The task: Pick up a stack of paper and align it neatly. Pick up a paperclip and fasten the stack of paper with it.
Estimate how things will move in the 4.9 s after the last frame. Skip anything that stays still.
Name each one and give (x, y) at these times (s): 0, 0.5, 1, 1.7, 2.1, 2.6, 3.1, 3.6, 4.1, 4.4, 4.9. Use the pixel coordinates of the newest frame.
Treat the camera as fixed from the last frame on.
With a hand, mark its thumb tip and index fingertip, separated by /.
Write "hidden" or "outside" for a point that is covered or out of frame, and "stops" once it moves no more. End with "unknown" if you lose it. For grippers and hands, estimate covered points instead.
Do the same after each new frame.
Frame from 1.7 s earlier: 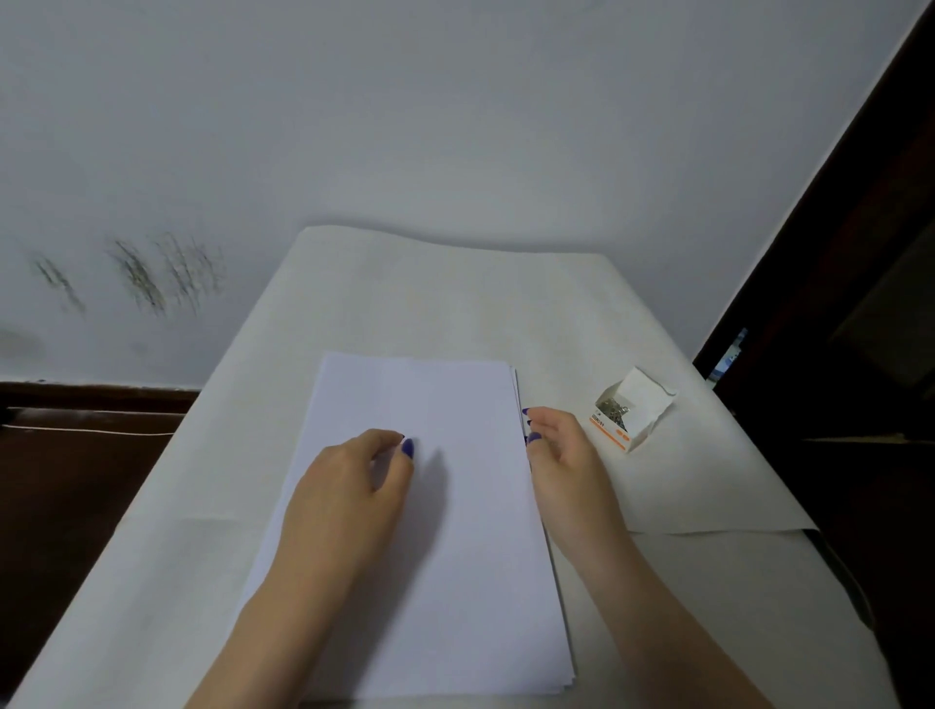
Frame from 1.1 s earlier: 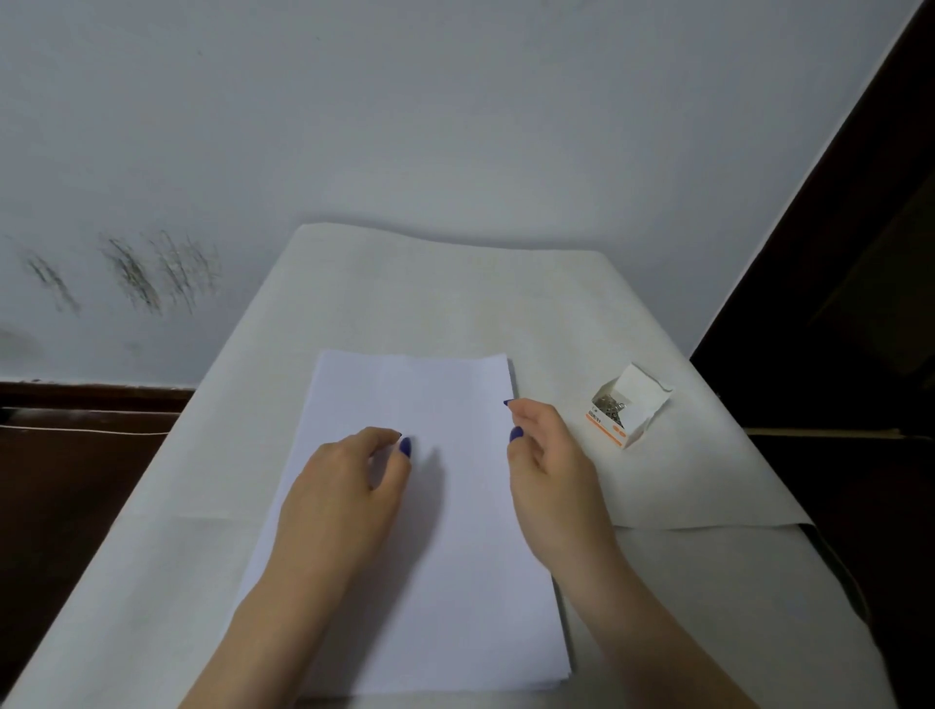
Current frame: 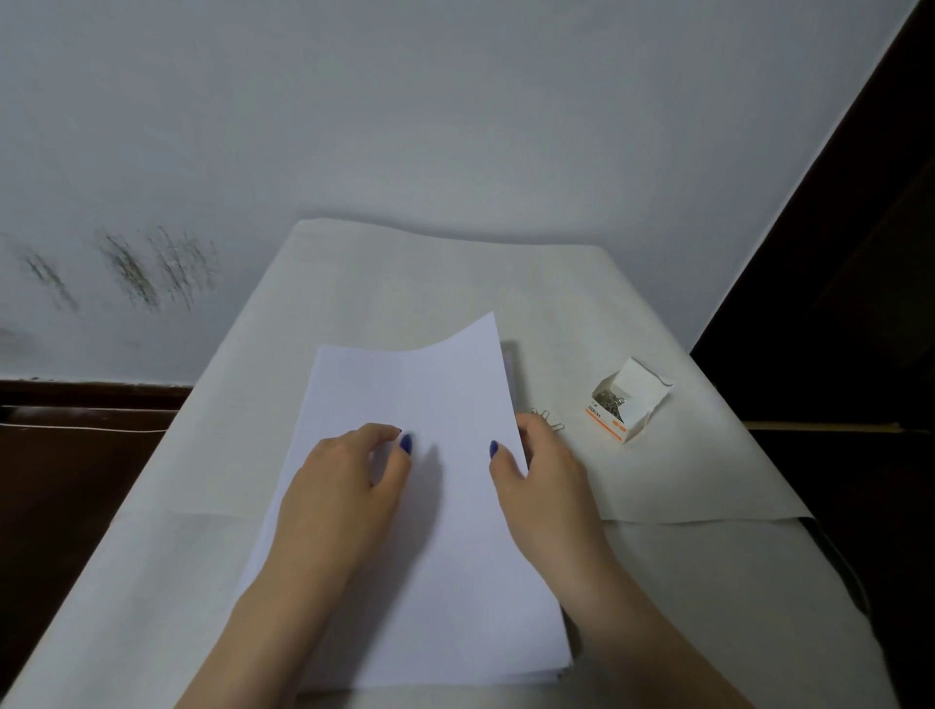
stack of white paper: (413, 493) (414, 493) (413, 493) (401, 484) (417, 505) (447, 518) (425, 535) (403, 551) (409, 553) (414, 553) (432, 558)
left hand: (397, 431)/(401, 418) (399, 432)/(403, 418) (399, 432)/(403, 420) (303, 380)/(321, 406) (327, 392)/(342, 402) (380, 410)/(394, 428) (352, 391)/(360, 424) (323, 403)/(320, 449) (336, 401)/(333, 441) (345, 403)/(349, 437) (371, 403)/(370, 444)
right hand: (500, 439)/(494, 433) (503, 437)/(497, 442) (497, 441)/(509, 380) (504, 442)/(501, 443) (522, 413)/(549, 456) (584, 367)/(589, 336) (542, 380)/(531, 369) (566, 422)/(575, 426) (569, 428)/(564, 433) (575, 417)/(570, 428) (555, 399)/(532, 378)

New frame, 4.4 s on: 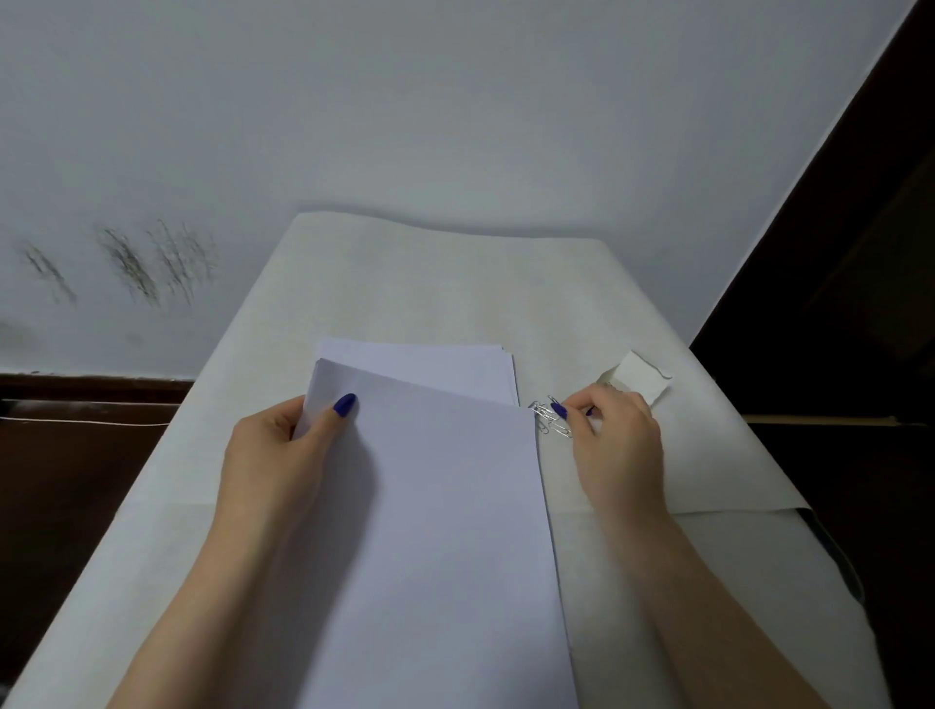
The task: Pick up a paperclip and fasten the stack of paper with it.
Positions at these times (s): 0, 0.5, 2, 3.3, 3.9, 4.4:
stack of white paper: (416, 544) (433, 548) (456, 565) (464, 570) stops
metal paperclip: (554, 402) hidden hidden (505, 385) (494, 403) hidden
left hand: (347, 395)/(351, 429) (373, 395)/(373, 436) (416, 414)/(403, 458) (436, 421)/(417, 458) (433, 420)/(431, 444) (433, 421)/(425, 447)
right hand: (575, 410)/(570, 421) (556, 392)/(533, 370) (516, 379)/(491, 380) (516, 375)/(515, 381) (504, 382)/(501, 403) (479, 395)/(494, 411)

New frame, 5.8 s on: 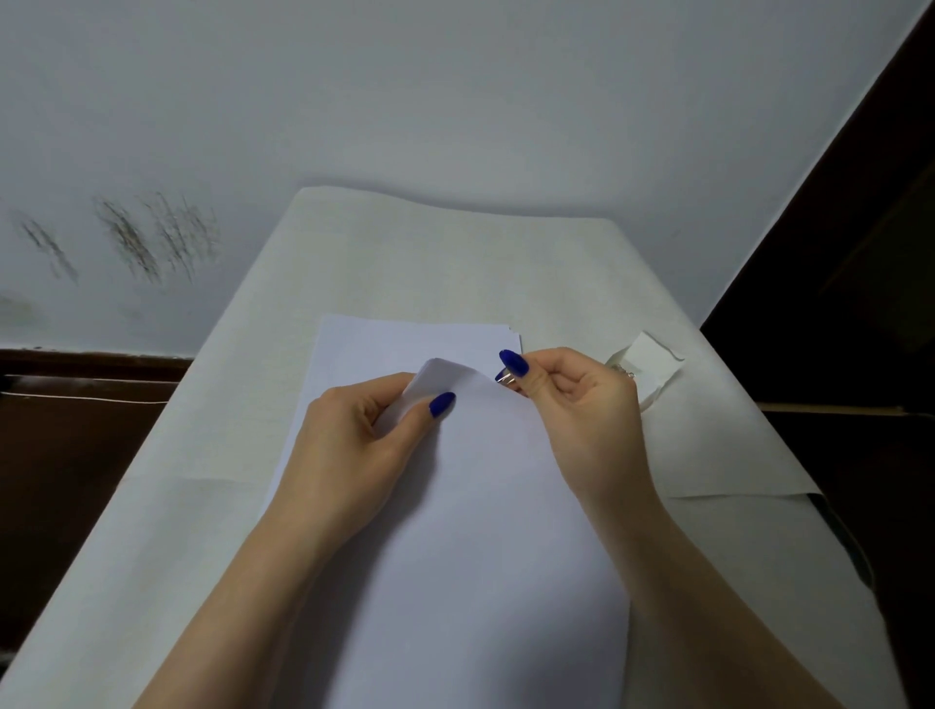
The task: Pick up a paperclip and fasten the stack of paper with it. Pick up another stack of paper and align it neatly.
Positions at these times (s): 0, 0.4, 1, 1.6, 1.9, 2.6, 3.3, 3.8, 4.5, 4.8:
stack of white paper: (470, 553) (470, 555) (468, 556) (468, 536) (391, 516) (237, 498) (221, 488) stops
stack of white paper: (380, 348) (380, 348) (380, 348) (380, 348) (380, 348) (380, 348) (459, 473) (454, 473) (556, 384) (553, 341)
metal paperclip: (504, 379) (498, 384) (485, 399) (446, 340) (430, 315) (252, 330) stops
left hand: (440, 392)/(444, 416) (438, 393)/(442, 414) (442, 393)/(434, 431) (453, 408)/(451, 405) (348, 386)/(308, 427) (367, 385)/(315, 332) (386, 432)/(329, 366) (384, 430)/(328, 367) (373, 422)/(316, 365) (356, 349)/(371, 333)
right hand: (509, 356)/(509, 376) (498, 358)/(507, 388) (476, 388)/(480, 399) (505, 359)/(516, 382) (562, 336)/(574, 313) (558, 408)/(546, 412) (517, 403)/(503, 380) (491, 405)/(486, 382) (638, 350)/(633, 367) (652, 324)/(636, 331)

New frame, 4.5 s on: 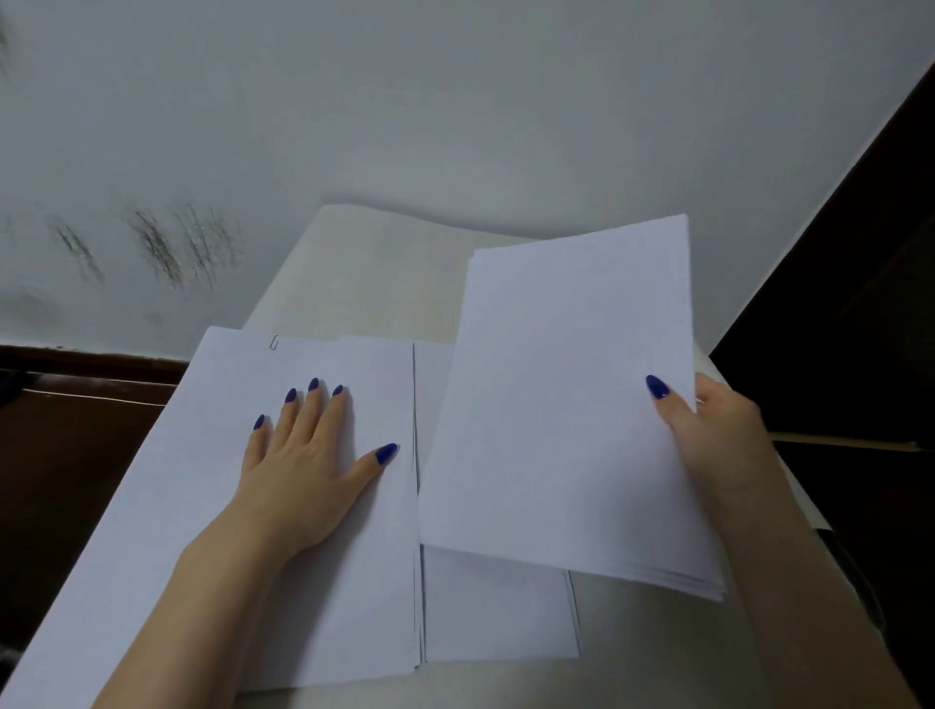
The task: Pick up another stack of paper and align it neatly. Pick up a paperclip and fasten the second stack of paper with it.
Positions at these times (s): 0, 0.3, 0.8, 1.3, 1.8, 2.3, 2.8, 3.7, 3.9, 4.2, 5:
stack of white paper: (570, 409) (570, 369) (514, 266) (500, 308) (438, 453) (436, 513) (447, 518) (452, 521) (455, 522) (470, 525) (487, 552)
metal paperclip: hidden hidden hidden hidden hidden hidden hidden (578, 429) (588, 424) (574, 408) (491, 415)
left hand: (387, 437)/(334, 378) (378, 366)/(390, 350) (379, 355)/(393, 320) (372, 347)/(393, 359) (337, 360)/(349, 385) (347, 416)/(344, 405) (372, 430)/(364, 415) (377, 435)/(370, 426) (377, 437)/(383, 431) (396, 447)/(412, 435) (444, 405)/(452, 429)
right hand: (649, 377)/(644, 393) (664, 354)/(648, 359) (611, 339)/(607, 332) (616, 352)/(601, 377) (536, 407)/(577, 440) (539, 452)/(575, 495) (581, 430)/(590, 428) (600, 431)/(593, 434) (611, 417)/(609, 423) (594, 404)/(570, 399) (497, 419)/(498, 425)

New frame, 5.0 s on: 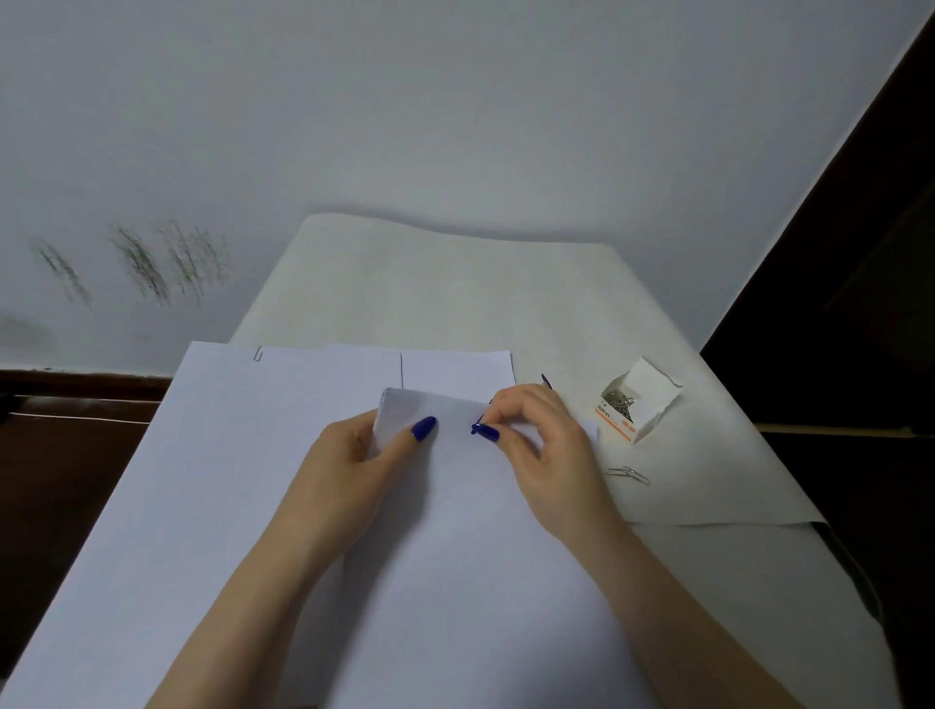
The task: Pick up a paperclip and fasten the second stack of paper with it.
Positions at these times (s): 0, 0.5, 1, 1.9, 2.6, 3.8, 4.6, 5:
metal paperclip: (479, 421) (498, 394) (488, 402) (484, 415) (482, 419) (482, 412) (477, 412) (473, 411)
left hand: (430, 413)/(439, 438) (443, 425)/(441, 460) (444, 425)/(445, 453) (449, 422)/(449, 456) (446, 420)/(453, 431) (447, 418)/(455, 422) (443, 416)/(451, 422) (439, 412)/(447, 419)
right hand: (485, 425)/(487, 431) (503, 380)/(504, 390) (494, 392)/(495, 396) (485, 398)/(480, 416) (478, 403)/(480, 415) (492, 403)/(465, 394) (483, 419)/(458, 382) (491, 415)/(456, 380)

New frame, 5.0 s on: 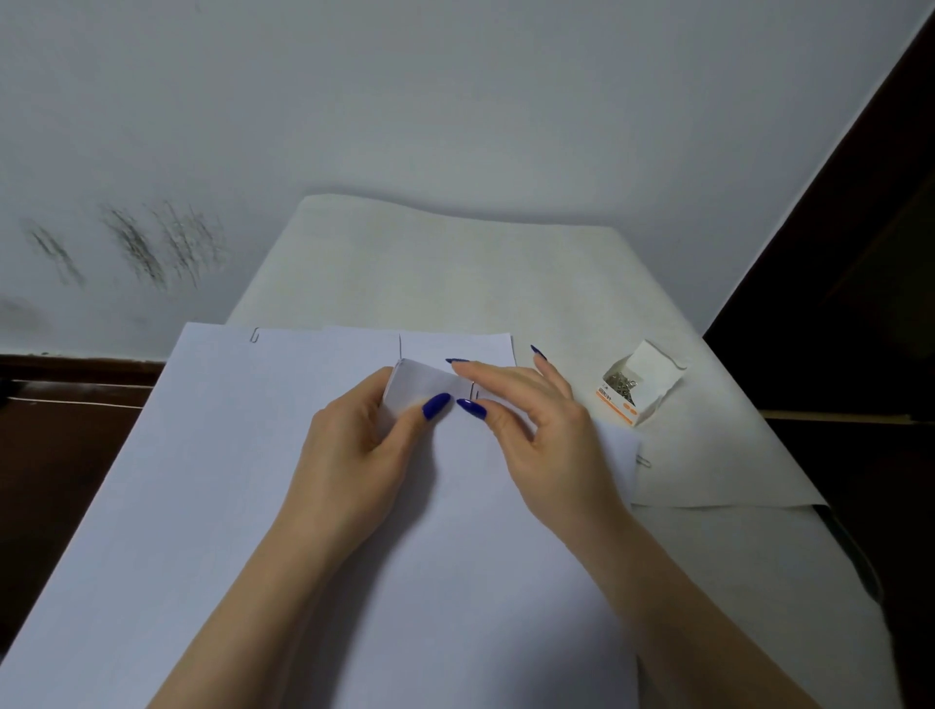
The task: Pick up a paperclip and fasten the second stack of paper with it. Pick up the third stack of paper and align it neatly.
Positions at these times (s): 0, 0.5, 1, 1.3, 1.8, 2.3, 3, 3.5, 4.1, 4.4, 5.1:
stack of white paper: (467, 553) (469, 555) (428, 527) (394, 505) (363, 494) (249, 508) (242, 499) stops
stack of white paper: (456, 348) (456, 348) (456, 348) (456, 348) (456, 348) (456, 348) (456, 348) (464, 477) (517, 426) (581, 369) (496, 260)
metal paperclip: (473, 392) (478, 394) (397, 346) (331, 320) (259, 318) (250, 332) stops
left hand: (439, 392)/(446, 400) (445, 391)/(442, 407) (360, 350)/(361, 366) (291, 330)/(293, 371) (262, 347)/(190, 295) (369, 388)/(377, 356) (414, 442)/(408, 390) (414, 443)/(406, 388) (405, 435)/(404, 384) (396, 421)/(412, 401) (358, 339)/(363, 330)
right hand: (492, 396)/(456, 360) (471, 392)/(478, 402) (526, 369)/(586, 314) (507, 386)/(501, 412) (463, 419)/(466, 442) (414, 447)/(403, 400) (544, 412)/(544, 374) (520, 419)/(522, 397) (588, 385)/(583, 392) (662, 355)/(654, 373) (593, 336)/(589, 316)

